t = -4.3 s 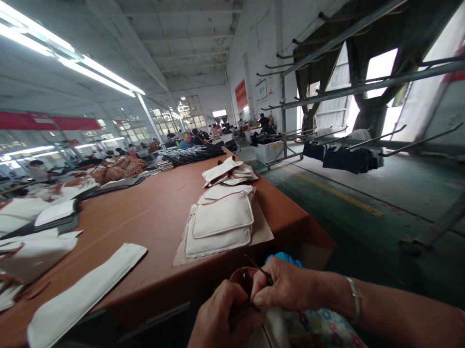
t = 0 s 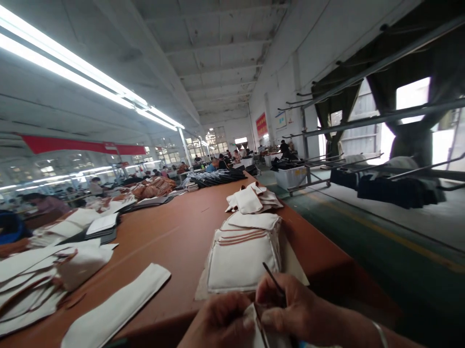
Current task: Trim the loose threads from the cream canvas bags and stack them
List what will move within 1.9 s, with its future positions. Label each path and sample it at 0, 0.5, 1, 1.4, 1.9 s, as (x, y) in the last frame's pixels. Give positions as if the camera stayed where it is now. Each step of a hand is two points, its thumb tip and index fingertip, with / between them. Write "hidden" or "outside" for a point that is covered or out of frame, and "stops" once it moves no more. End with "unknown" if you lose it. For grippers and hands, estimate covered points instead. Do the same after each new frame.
thin dark thread-trimming tool: (274, 280) (285, 302) (280, 295) (296, 313) (313, 321)
cream canvas bag with brown trim: (260, 330) outside outside outside outside
left hand: (262, 318)/(263, 326) (277, 337)/(272, 347) (278, 336)/(276, 347) (280, 332)/outside outside
right hand: (263, 327)/(262, 310) (277, 336)/(280, 336) (277, 342)/(279, 331) (288, 340)/(289, 345) outside

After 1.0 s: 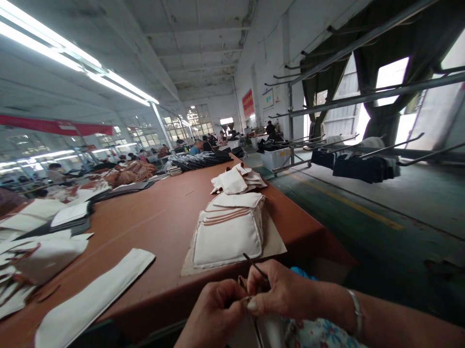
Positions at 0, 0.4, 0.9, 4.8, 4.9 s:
thin dark thread-trimming tool: (256, 269) (271, 283) (286, 289) (260, 271) (263, 256)
cream canvas bag with brown trim: (258, 329) (258, 332) (271, 343) (283, 335) (268, 331)
left hand: (253, 305)/(251, 315) (254, 303)/(254, 323) (266, 318)/(255, 337) outside/(220, 347) outside
right hand: (252, 312)/(254, 300) (262, 309)/(263, 312) (277, 318)/(275, 318) (255, 317)/(255, 300) (260, 296)/(261, 288)

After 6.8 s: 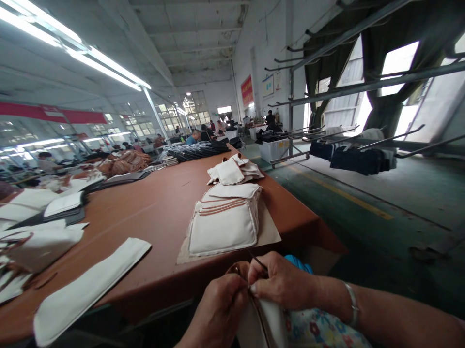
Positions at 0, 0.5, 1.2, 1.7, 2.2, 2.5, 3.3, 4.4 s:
thin dark thread-trimming tool: (259, 264) (265, 271) (276, 283) (277, 279) (277, 269) (281, 279) (285, 269) (275, 269)
cream canvas bag with brown trim: (259, 319) (254, 327) (269, 335) (273, 335) (271, 332) stops
left hand: (247, 290)/(246, 309) (247, 278)/(250, 312) (275, 310)/(259, 319) (255, 305)/(258, 315) (261, 305)/(260, 318) (259, 304)/(259, 317) (265, 309)/(251, 331) (258, 309)/(242, 327)
right hand: (256, 292)/(253, 291) (268, 309)/(264, 316) (269, 303)/(272, 305) (272, 305)/(272, 308) (270, 304)/(269, 306) (272, 306)/(270, 310) (273, 288)/(275, 303) (266, 306)/(272, 312)

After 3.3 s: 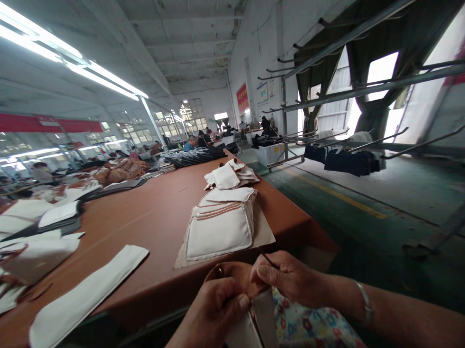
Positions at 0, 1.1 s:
left hand: (253, 297)/(242, 319) (246, 296)/(234, 314)
right hand: (259, 277)/(262, 292) (253, 293)/(260, 301)

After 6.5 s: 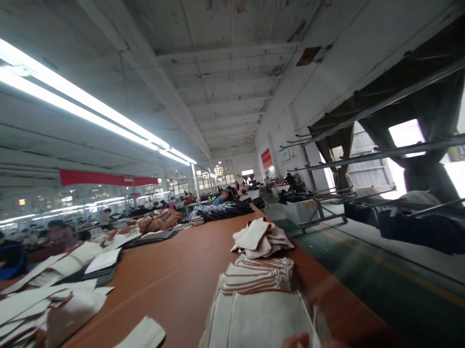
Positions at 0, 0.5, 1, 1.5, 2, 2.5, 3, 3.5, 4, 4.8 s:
cream canvas bag with brown trim: (315, 332) outside outside outside outside outside outside outside outside outside

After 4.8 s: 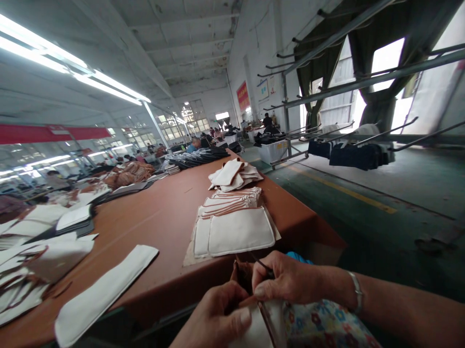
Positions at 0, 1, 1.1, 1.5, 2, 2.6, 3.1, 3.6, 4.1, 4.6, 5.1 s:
thin dark thread-trimming tool: (264, 267) (262, 257) (274, 230) (255, 254) (261, 240) (256, 268) (258, 267) (260, 262) (258, 259) (256, 272) (262, 270)
cream canvas bag with brown trim: (263, 325) (264, 320) (265, 308) (269, 322) (240, 305) (255, 320) (260, 319) (262, 317) (263, 319) (264, 327) (261, 323)
left hand: (252, 313)/(248, 316) (260, 298)/(244, 316) (250, 314)/(233, 326) (263, 297)/(252, 309) (221, 307)/(217, 308) (254, 310)/(248, 312) (258, 296)/(253, 307) (243, 305)/(246, 302) (242, 303)/(250, 304) (238, 300)/(245, 310) (252, 306)/(251, 312)
right hand: (258, 300)/(260, 299) (257, 291)/(264, 290) (268, 261)/(273, 266) (258, 299)/(244, 269) (259, 274)/(260, 271) (255, 303)/(255, 296) (253, 304)/(258, 290) (261, 297)/(258, 297) (261, 295)/(251, 293) (260, 309)/(260, 308) (260, 306)/(259, 299)

